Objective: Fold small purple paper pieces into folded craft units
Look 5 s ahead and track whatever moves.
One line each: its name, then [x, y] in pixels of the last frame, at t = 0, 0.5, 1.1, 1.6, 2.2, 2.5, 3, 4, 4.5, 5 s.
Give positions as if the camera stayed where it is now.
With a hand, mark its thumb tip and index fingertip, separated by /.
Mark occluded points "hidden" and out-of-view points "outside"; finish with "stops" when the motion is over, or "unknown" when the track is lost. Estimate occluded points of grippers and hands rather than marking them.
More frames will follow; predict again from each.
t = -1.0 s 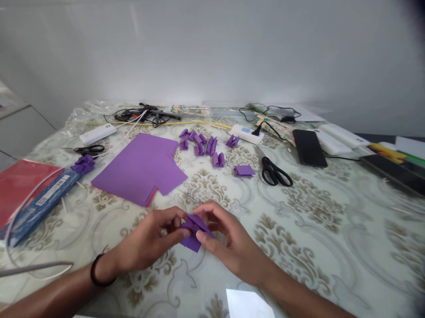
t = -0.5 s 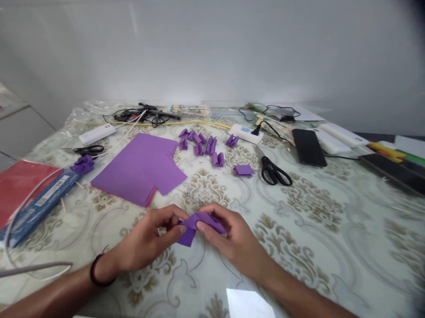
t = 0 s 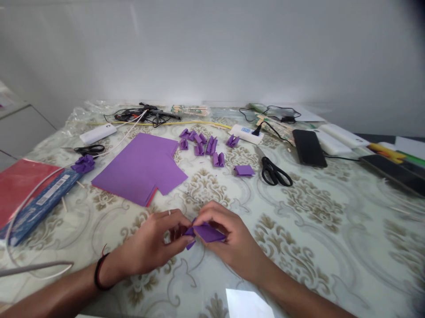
folded purple paper piece: [201, 232] [199, 226] [190, 222] [190, 220] [187, 215] [185, 215] [184, 217] [186, 217] [183, 215] [183, 215]
left hand: [190, 236]/[192, 236] [183, 228]/[185, 234] [185, 218]/[184, 219] [185, 216]/[184, 207] [186, 221]/[186, 221] [185, 224]/[181, 227] [182, 222]/[180, 217] [183, 226]/[187, 227] [180, 217]/[179, 200] [180, 219]/[178, 207]
right hand: [198, 231]/[195, 231] [201, 230]/[193, 230] [201, 217]/[202, 193] [203, 214]/[194, 197] [197, 222]/[189, 215] [195, 225]/[190, 210] [194, 229]/[192, 228] [195, 231]/[192, 234] [202, 239]/[188, 236] [199, 235]/[186, 236]

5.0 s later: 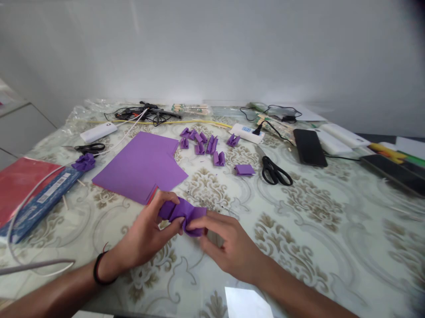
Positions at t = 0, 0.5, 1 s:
right hand: [200, 234]/[187, 234] [200, 223]/[193, 224] [198, 230]/[191, 206]

